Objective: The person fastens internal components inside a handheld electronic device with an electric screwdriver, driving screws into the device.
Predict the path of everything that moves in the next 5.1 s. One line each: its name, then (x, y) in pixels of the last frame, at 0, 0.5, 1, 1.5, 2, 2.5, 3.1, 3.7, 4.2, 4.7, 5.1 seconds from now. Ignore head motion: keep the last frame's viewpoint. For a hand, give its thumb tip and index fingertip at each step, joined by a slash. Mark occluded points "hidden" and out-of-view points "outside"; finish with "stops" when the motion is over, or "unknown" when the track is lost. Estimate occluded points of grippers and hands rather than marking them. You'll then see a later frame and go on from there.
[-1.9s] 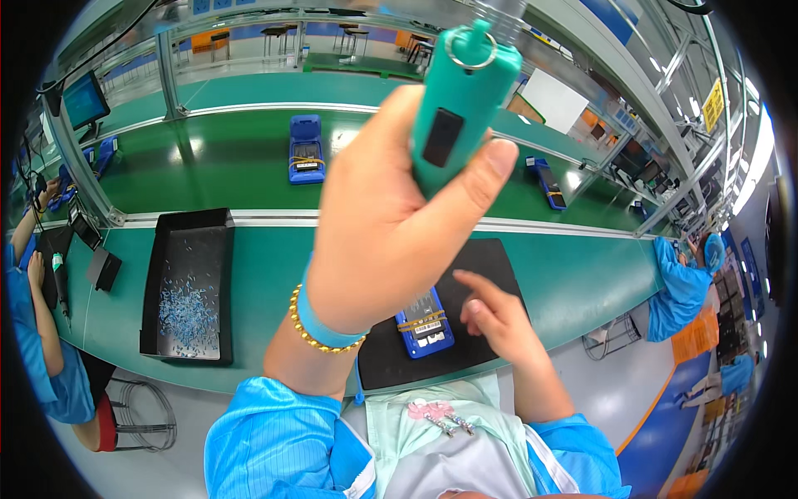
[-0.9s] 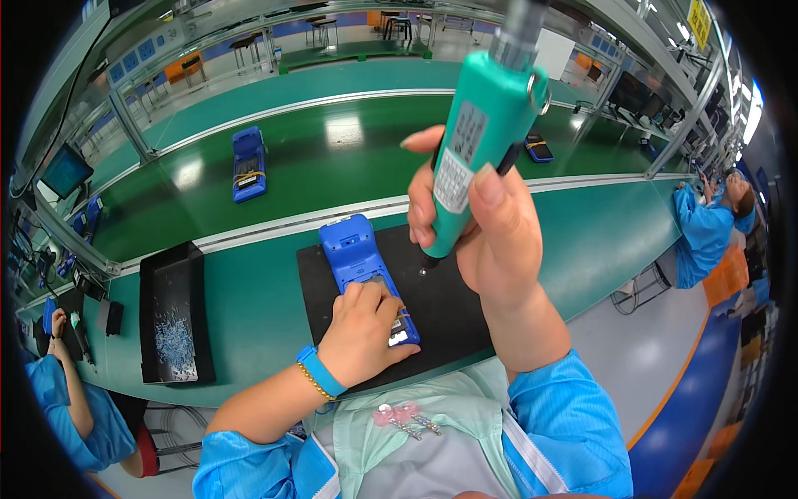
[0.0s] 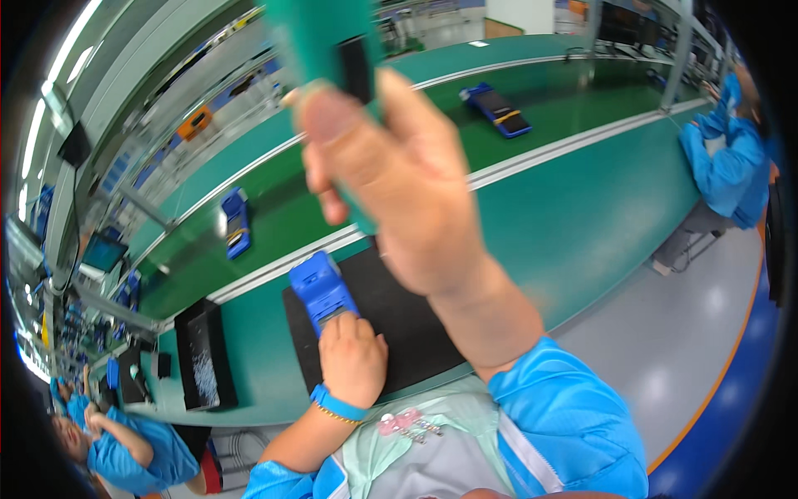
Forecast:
teal electric screwdriver: (339, 94) (271, 139) (306, 126) (306, 150) (298, 188) (352, 215) (362, 276) (333, 295) (343, 295) (337, 290) (333, 303)
left hand: (379, 342)/(368, 335) (374, 330)/(363, 330) (388, 332)/(371, 327) (390, 355)/(376, 327) (391, 357)/(384, 326) (353, 314)/(357, 300) (356, 341)/(362, 329) (370, 381)/(377, 348) stops
right hand: (314, 108)/(303, 124) (244, 169)/(270, 163) (285, 151)/(283, 146) (280, 177)/(287, 169) (279, 205)/(273, 190) (412, 163)/(305, 207) (418, 256)/(323, 258) (353, 310)/(311, 291) (369, 309)/(318, 289) (356, 294)/(312, 293) (345, 299)/(304, 296)

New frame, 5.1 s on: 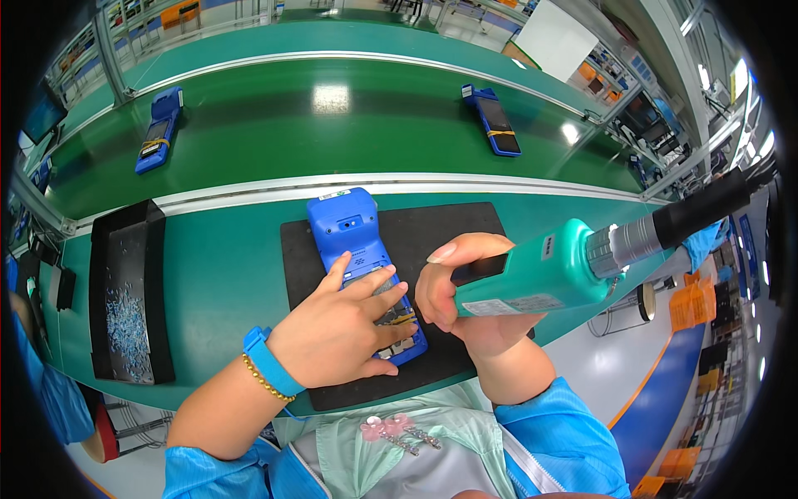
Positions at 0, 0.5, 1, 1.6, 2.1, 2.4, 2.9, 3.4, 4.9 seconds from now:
teal electric screwdriver: (526, 277) (571, 269) (517, 307) (481, 306) (477, 315) (455, 322) (486, 330) (480, 331) (458, 337)
left hand: (392, 373)/(409, 333) (391, 372)/(409, 333) (339, 332)/(363, 300) (350, 315)/(363, 296) (353, 307)/(365, 292) (354, 305)/(368, 291) (354, 314)/(366, 299) (350, 323)/(358, 310) (354, 324)/(358, 311)
right hand: (560, 276)/(421, 252) (629, 279)/(499, 220) (584, 305)/(420, 264) (553, 320)/(395, 267) (547, 309)/(377, 274) (535, 333)/(354, 287) (587, 339)/(389, 238) (577, 338)/(387, 256) (552, 357)/(361, 264)

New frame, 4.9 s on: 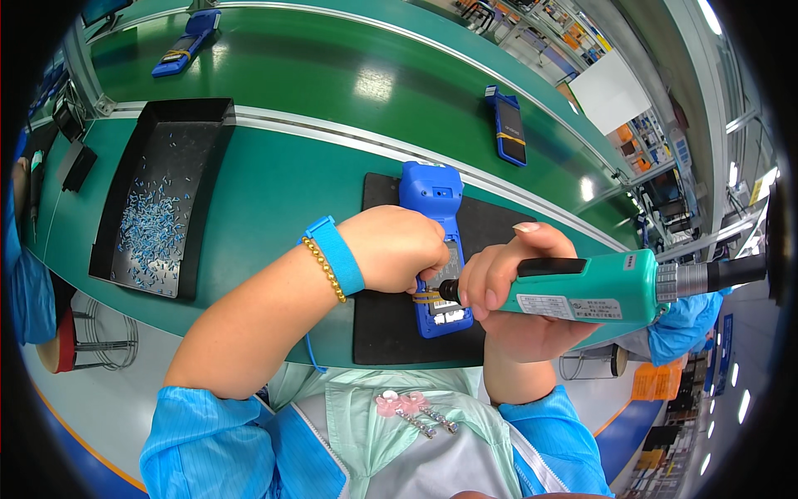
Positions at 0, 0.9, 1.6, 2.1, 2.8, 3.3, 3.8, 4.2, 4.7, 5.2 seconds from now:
teal electric screwdriver: (574, 288) (509, 207) (463, 187) (462, 185) (492, 172) (538, 156) (523, 156) (510, 160) (425, 152) (453, 165)
left hand: (406, 287)/(417, 275) (409, 277)/(418, 263) (387, 291)/(378, 272) (403, 291)/(377, 273) (437, 313)/(428, 283) (457, 294)/(450, 280) (447, 294)/(447, 288) (423, 249)/(416, 248) (362, 225)/(349, 233) (349, 224)/(340, 233)
right hand: (619, 317)/(522, 219) (578, 243)/(462, 171) (477, 187)/(441, 164) (478, 190)/(439, 177) (523, 181)/(458, 169) (587, 168)/(495, 156) (574, 163)/(475, 125) (548, 164)/(468, 127) (398, 167)/(407, 136) (426, 169)/(454, 130)

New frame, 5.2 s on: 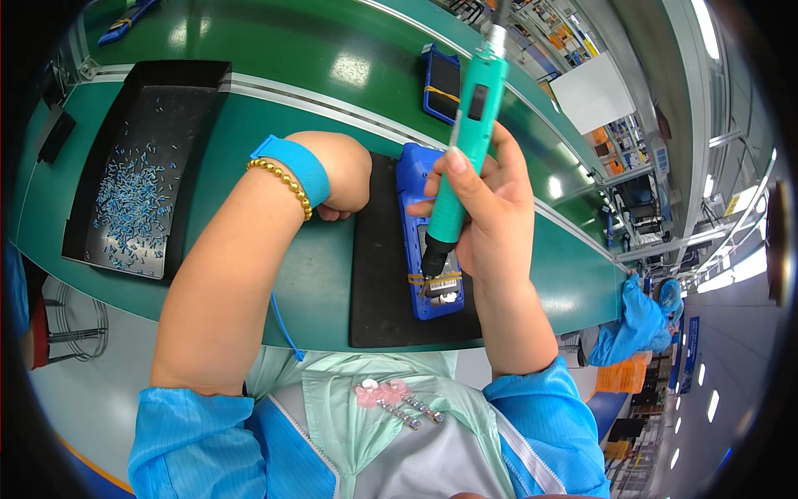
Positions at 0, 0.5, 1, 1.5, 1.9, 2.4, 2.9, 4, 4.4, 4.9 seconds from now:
teal electric screwdriver: (465, 150) (511, 188) (509, 185) (517, 184) (511, 184) (510, 183) (512, 184) (514, 187) (522, 191) (539, 193)
left hand: (343, 203)/(333, 212) (337, 203)/(336, 217) (341, 203)/(329, 211) (340, 203)/(329, 210) (341, 203)/(329, 211) (341, 205)/(330, 212) (341, 205)/(330, 211) (341, 206)/(330, 213) (396, 233)/(388, 231) (399, 267)/(404, 263)
right hand: (445, 151)/(463, 117) (504, 156)/(519, 144) (505, 155)/(516, 145) (518, 150)/(522, 144) (507, 152)/(516, 144) (503, 152)/(510, 143) (513, 153)/(516, 146) (519, 159)/(517, 149) (536, 166)/(525, 154) (562, 172)/(539, 150)

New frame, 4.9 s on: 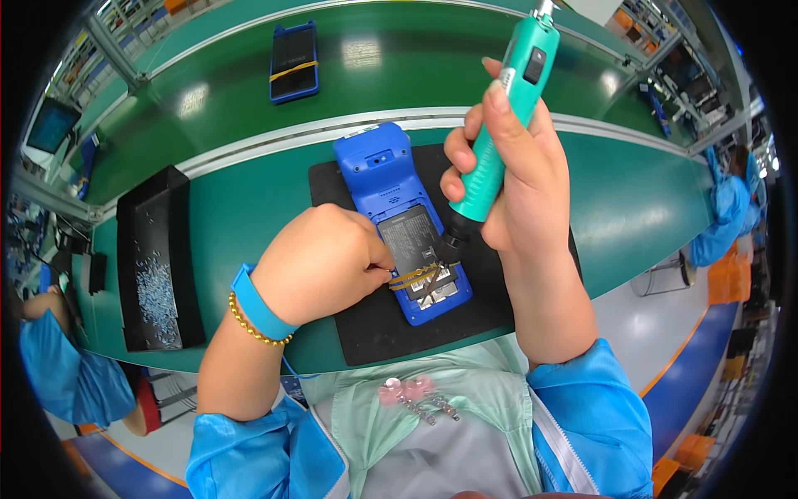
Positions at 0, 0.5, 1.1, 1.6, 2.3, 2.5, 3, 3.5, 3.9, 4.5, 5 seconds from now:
teal electric screwdriver: (501, 125) (511, 117) (505, 114) (491, 103) (505, 115) (511, 108) (520, 131) (541, 265) (566, 272) (573, 235) (609, 235)
left hand: (380, 275)/(385, 268) (376, 279)/(376, 268) (376, 279)/(377, 270) (355, 264)/(361, 256) (136, 281)/(133, 268) (144, 278)/(134, 254) (400, 325)/(396, 302) (411, 324)/(398, 308) (417, 327)/(404, 310) (416, 323)/(405, 309) (411, 323)/(397, 311)
right hand: (504, 82)/(485, 64) (505, 79)/(485, 68) (503, 76)/(479, 69) (484, 71)/(465, 67) (503, 86)/(473, 63) (519, 76)/(477, 51) (588, 100)/(453, 66) (664, 312)/(410, 142) (692, 274)/(489, 187) (691, 254)/(505, 134) (726, 293)/(527, 109)

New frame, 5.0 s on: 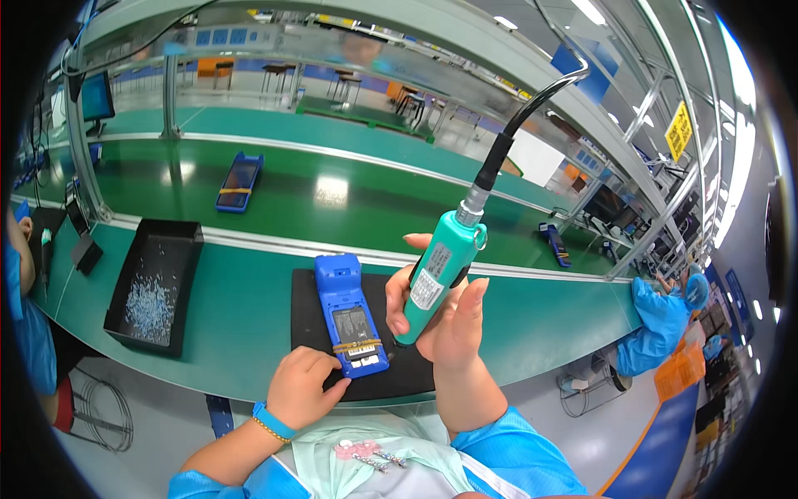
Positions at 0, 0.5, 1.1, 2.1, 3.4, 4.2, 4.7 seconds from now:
teal electric screwdriver: (435, 277) (428, 300) (413, 312) (403, 326) (418, 321) (428, 321) (459, 308)
left hand: (345, 383)/(336, 369) (348, 378)/(341, 363) (349, 381)/(343, 368) (349, 383)/(345, 367) (352, 382)/(348, 364) (351, 382)/(349, 364) (375, 396)/(386, 378)
right hand: (499, 286)/(410, 239) (489, 303)/(394, 275) (474, 318)/(374, 298) (452, 326)/(354, 314) (477, 317)/(374, 285) (483, 322)/(377, 289) (503, 312)/(420, 275)

